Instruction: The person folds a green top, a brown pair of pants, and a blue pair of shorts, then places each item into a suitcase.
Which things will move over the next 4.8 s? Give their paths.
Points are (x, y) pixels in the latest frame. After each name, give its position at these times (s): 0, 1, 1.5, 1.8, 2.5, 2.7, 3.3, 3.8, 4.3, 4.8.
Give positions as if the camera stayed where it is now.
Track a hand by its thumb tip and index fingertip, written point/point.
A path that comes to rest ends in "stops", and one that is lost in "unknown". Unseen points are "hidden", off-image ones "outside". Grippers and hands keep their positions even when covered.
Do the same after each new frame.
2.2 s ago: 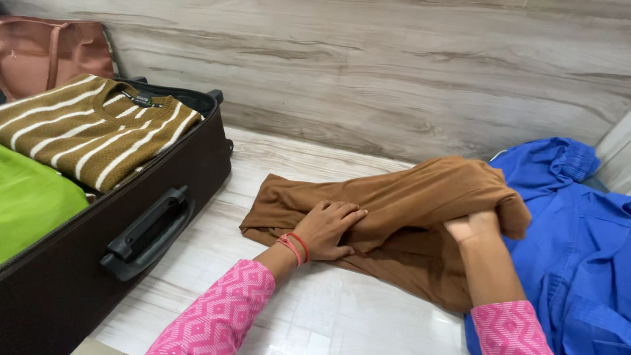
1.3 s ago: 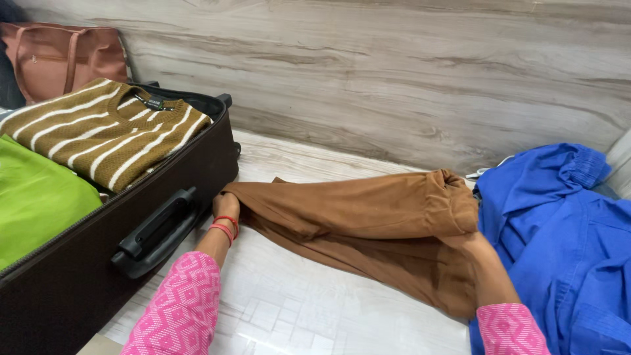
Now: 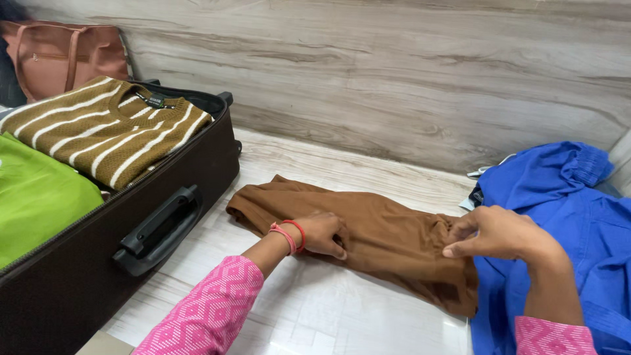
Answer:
brown pants: (370, 237) (370, 236) (379, 236) (372, 226) (347, 229) (343, 228) (346, 219) (349, 207) (357, 196) (373, 202)
left hand: (345, 253)/(347, 245) (347, 245)/(342, 229) (300, 215)/(305, 208) (290, 170)/(286, 168) (313, 221)/(311, 194) (305, 218)/(301, 191) (349, 263)/(368, 239) (342, 237)/(357, 225) (349, 202)/(348, 194) (377, 172)/(380, 141)
right hand: (447, 249)/(457, 238) (356, 234)/(360, 208) (301, 292)/(300, 259) (304, 285)/(303, 260) (368, 231)/(378, 210) (391, 225)/(403, 210) (392, 226)/(404, 212) (373, 247)/(371, 213) (375, 224)/(381, 208) (405, 189)/(442, 147)

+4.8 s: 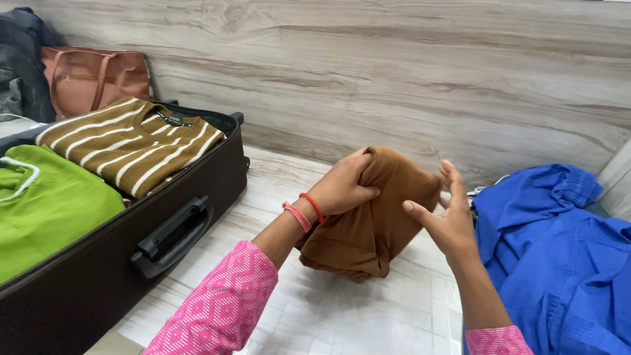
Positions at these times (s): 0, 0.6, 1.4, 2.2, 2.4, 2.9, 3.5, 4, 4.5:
brown pants: (373, 217) (358, 258) (356, 248) (368, 239) (358, 235) (358, 247) (370, 258) (369, 252) (339, 236)
left hand: (377, 189)/(379, 160) (331, 212)/(325, 209) (346, 256)/(341, 229) (354, 232)/(356, 222) (364, 273)/(365, 261) (369, 244)/(360, 219) (347, 238)/(333, 209) (352, 244)/(334, 233) (301, 210)/(305, 186)
right hand: (403, 205)/(438, 166) (405, 223)/(421, 200) (384, 275)/(363, 242) (402, 229)/(390, 212) (414, 258)/(400, 239) (367, 251)/(370, 234) (391, 248)/(412, 252) (385, 242)/(393, 242) (343, 217)/(372, 194)

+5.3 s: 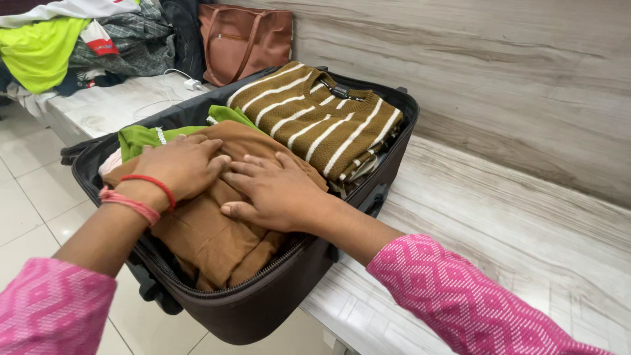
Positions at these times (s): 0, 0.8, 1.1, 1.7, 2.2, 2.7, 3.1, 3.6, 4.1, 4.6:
brown pants: (215, 217) (204, 220) (264, 182) stops
left hand: (220, 155)/(214, 133) (257, 161)/(247, 137) (293, 138)/(290, 120) outside outside (586, 262)/(593, 211) (605, 197)/(574, 197) (462, 191)/(449, 163) (505, 180)/(510, 169) (438, 50)/(447, 37)
right hand: (233, 205)/(232, 168) (225, 236)/(222, 196) (327, 204)/(325, 170) outside outside outside/(576, 327) outside outside outside outside

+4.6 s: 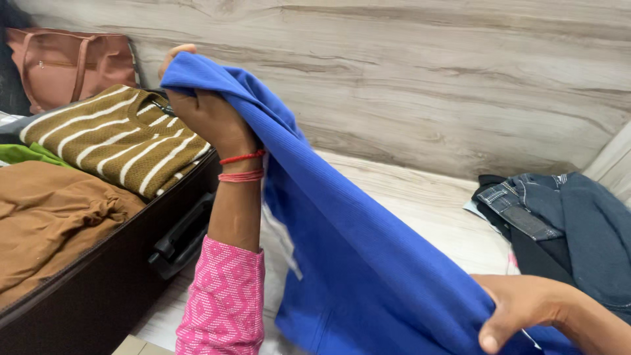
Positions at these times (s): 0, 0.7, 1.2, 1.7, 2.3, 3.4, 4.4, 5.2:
blue drawstring pants: (355, 247) (341, 210) (348, 191) (367, 213) (380, 236) (341, 211) (363, 232) (349, 243)
left hand: (193, 65)/(197, 54) (185, 31)/(132, 12) (288, 121)/(252, 87) (357, 218)/(344, 206) (332, 181)/(330, 171) (402, 261)/(403, 239) (367, 201)/(368, 200) (401, 266)/(406, 232)
right hand: (490, 334)/(435, 287) (516, 148)/(548, 119) (471, 125)/(499, 87) (438, 253)/(444, 230) (493, 207)/(503, 194) (504, 230)/(504, 218) (480, 236)/(483, 235) (436, 257)/(437, 253)

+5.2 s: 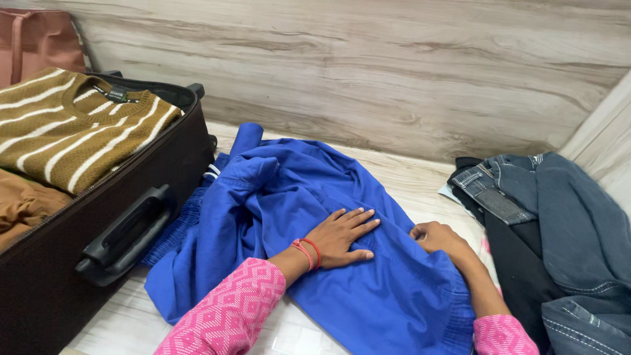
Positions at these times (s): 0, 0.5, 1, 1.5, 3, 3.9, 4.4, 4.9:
blue drawstring pants: (315, 237) (322, 231) (339, 233) (348, 226) (379, 215) (376, 227) (350, 231) (350, 223)
left hand: (372, 258)/(378, 221) (391, 285)/(395, 247) (490, 315)/(492, 284) (466, 332)/(469, 323) (328, 218)/(330, 212) (249, 218)/(219, 185) (225, 182)/(214, 153) (157, 100)/(146, 71)
right hand: (412, 244)/(413, 240) (490, 201)/(492, 205) unknown

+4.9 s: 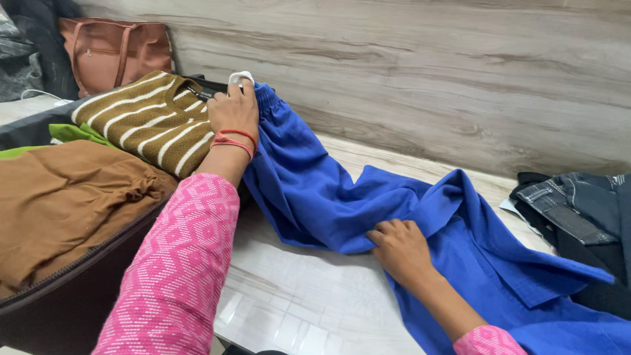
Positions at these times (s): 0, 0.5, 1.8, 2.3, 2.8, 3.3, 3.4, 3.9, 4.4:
blue drawstring pants: (414, 222) (461, 216) (447, 214) (401, 222) (410, 215) (444, 229) (442, 230) (407, 222) (353, 228)
left hand: (245, 99)/(240, 73) (313, 168)/(303, 121) (401, 212)/(401, 204) (327, 184)/(331, 178) (429, 245)/(436, 229) (408, 187)/(419, 190) (392, 171)/(407, 193) (475, 243)/(466, 226) (341, 183)/(323, 165)
right hand: (372, 249)/(366, 233) (473, 233)/(473, 233) (467, 236)/(474, 213) (497, 233)/(504, 216) (520, 222)/(525, 219) (609, 229)/(629, 257) (605, 255)/(629, 271) (492, 244)/(508, 251) (495, 243)/(507, 245)

